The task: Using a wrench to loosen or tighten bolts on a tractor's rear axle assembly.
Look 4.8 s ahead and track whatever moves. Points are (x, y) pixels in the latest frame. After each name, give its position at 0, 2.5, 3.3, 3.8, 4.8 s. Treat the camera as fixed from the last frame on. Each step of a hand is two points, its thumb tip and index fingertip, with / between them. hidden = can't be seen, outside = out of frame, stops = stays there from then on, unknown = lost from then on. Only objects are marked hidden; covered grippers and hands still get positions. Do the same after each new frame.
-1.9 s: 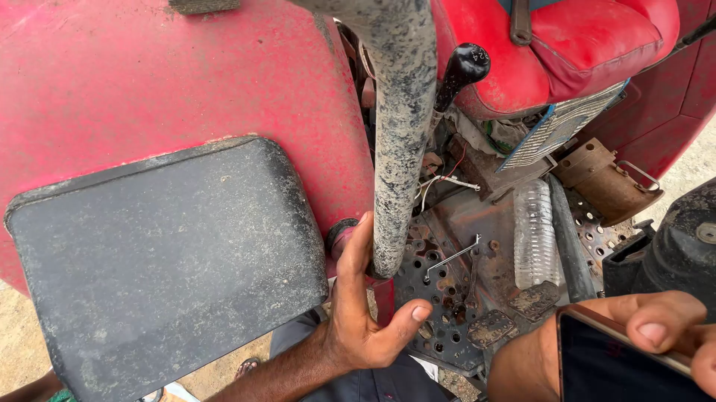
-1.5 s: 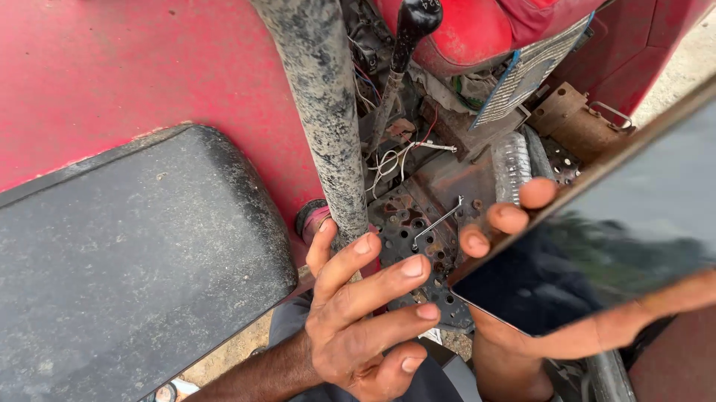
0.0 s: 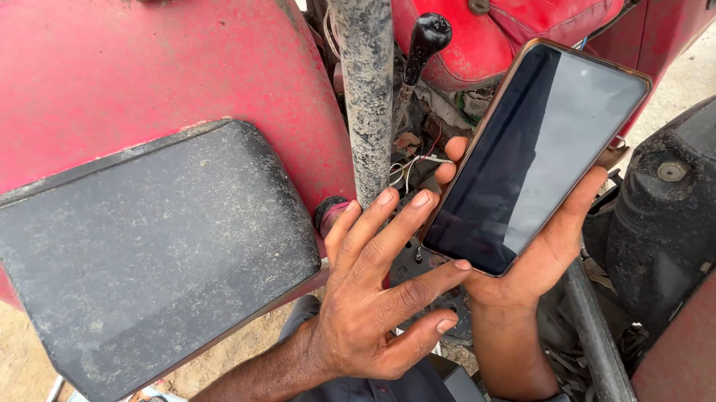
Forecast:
long silver ring wrench: hidden (146, 191) (146, 191) (200, 180) (264, 168)
left hand: (451, 317)/(461, 267) (118, 221)/(133, 209) (114, 144)/(131, 145) (267, 137)/(279, 143) (311, 193)/(300, 187)
right hand: (611, 178)/(505, 140) (379, 319)/(377, 310) (316, 279)/(309, 290) (312, 318)/(309, 324) (286, 243)/(283, 241)

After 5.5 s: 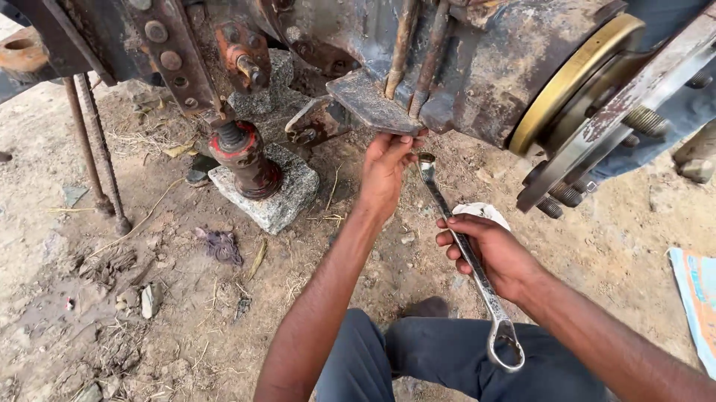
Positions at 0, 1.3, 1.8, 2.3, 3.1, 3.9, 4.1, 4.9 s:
long silver ring wrench: (468, 257) (511, 250) (494, 268) (477, 242) (524, 246) (572, 256) (514, 237) (494, 188)
left hand: (407, 140)/(410, 135) (424, 130)/(401, 130) (418, 134)/(400, 136) (389, 139)/(408, 135) (401, 154)/(413, 147) (395, 142)/(401, 133) (391, 157)/(392, 143) (381, 130)/(410, 130)
right hand: (454, 221)/(441, 226) (442, 222)/(427, 226) (438, 226)/(423, 231) (381, 202)/(370, 208) (474, 219)/(456, 231) (449, 219)/(429, 230) (457, 226)/(441, 234) (312, 164)/(299, 169)

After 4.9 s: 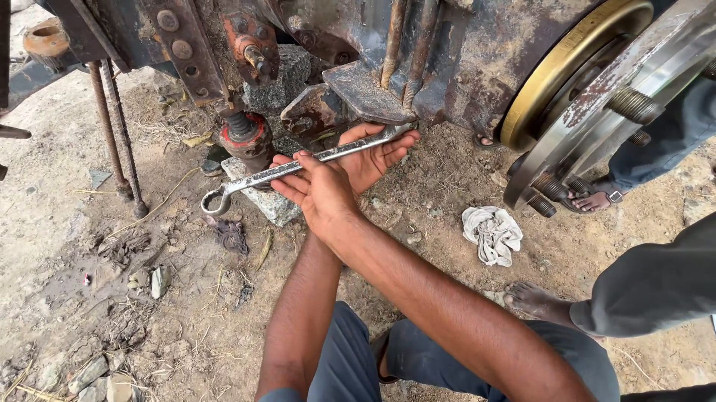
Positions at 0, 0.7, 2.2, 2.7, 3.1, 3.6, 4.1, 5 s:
long silver ring wrench: (308, 163) (364, 226) (395, 231) (375, 239) (304, 169) (450, 217) (306, 176) (369, 216)
left hand: (375, 126)/(405, 126) (391, 141)/(401, 133) (379, 139)/(390, 127) (378, 144)/(386, 134) (367, 122)/(392, 121) (389, 139)/(394, 128) (374, 116)/(399, 117) (381, 133)/(390, 121)
right hand: (305, 158)/(292, 162) (367, 213)/(351, 223) (388, 222)/(372, 233) (376, 234)/(357, 241) (294, 169)/(281, 173) (454, 219)/(438, 234) (289, 175)/(272, 181) (361, 222)/(349, 223)

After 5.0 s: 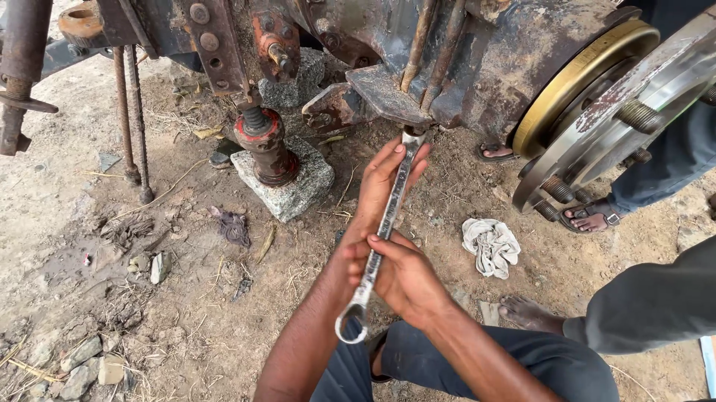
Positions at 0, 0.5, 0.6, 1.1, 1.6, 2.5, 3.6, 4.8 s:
long silver ring wrench: (384, 229) (315, 154) (318, 164) (453, 252) (337, 200) (358, 217) (369, 217) (379, 212)
left hand: (402, 148)/(411, 137) (362, 123)/(413, 123) (363, 126)/(415, 126) (412, 155)/(429, 149) (399, 130)/(423, 131) (409, 140)/(428, 137) (414, 138)/(431, 132) (422, 142)/(433, 127)
right hand: (377, 234)/(365, 234) (289, 154)/(281, 155) (297, 162)/(290, 166) (452, 251)/(435, 261) (322, 201)/(311, 199) (348, 223)/(332, 225) (355, 227)/(339, 223) (357, 216)/(344, 227)

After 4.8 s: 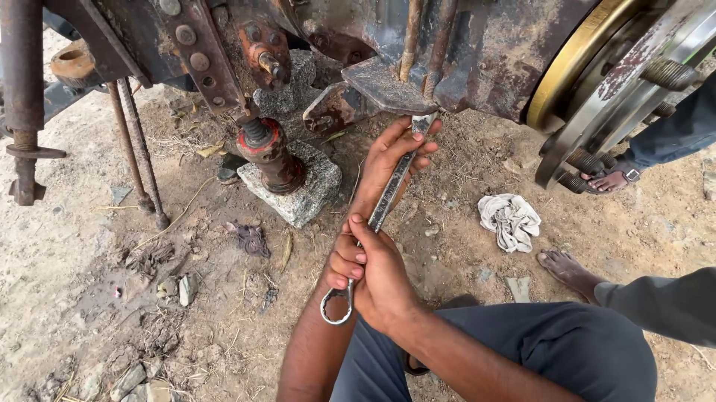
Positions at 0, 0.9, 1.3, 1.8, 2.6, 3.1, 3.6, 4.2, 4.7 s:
long silver ring wrench: (380, 212) (353, 181) (339, 151) (344, 170) (352, 178) stops
left hand: (415, 134)/(424, 117) (407, 121)/(428, 112) (389, 105)/(422, 108) (394, 115)/(416, 110) (399, 120)/(409, 107) (398, 121)/(408, 109) (396, 121)/(410, 104) stops
right hand: (358, 220)/(347, 233) (329, 187)/(309, 191) (305, 155)/(290, 156) (316, 179)/(301, 185) (332, 179)/(321, 192) (331, 180)/(314, 191) (331, 178)/(312, 191) stops

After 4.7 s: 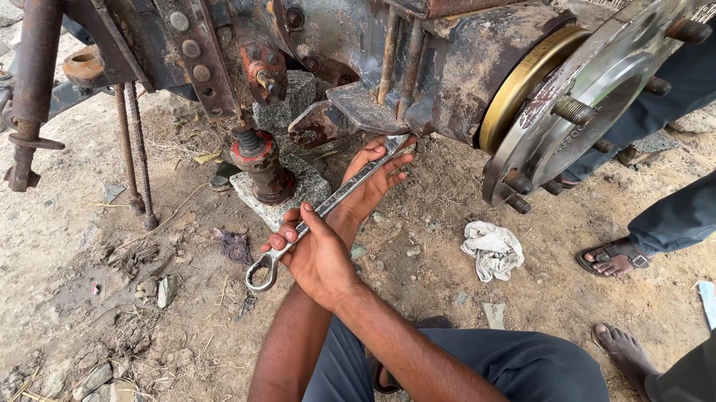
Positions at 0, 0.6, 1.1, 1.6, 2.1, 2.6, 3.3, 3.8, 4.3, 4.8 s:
long silver ring wrench: (329, 205) (328, 207) (330, 211) (315, 205) (323, 220) (357, 257) (421, 271) (334, 235) (325, 220) (361, 198)
left hand: (382, 150)/(399, 135) (381, 151)/(396, 136) (381, 152)/(392, 140) (328, 139)/(338, 136) (346, 148)/(321, 104) (311, 145)/(292, 108) (343, 179)/(347, 169) (379, 178)/(397, 162) (351, 171)/(376, 165) (348, 165)/(350, 126)
right hand: (310, 203)/(289, 217) (309, 205)/(289, 217) (310, 214)/(295, 224) (281, 225)/(267, 247) (273, 240)/(277, 273) (322, 274)/(334, 316) (430, 309)/(409, 326) (287, 266)/(275, 271) (277, 232)/(267, 254) (281, 228)/(267, 241)

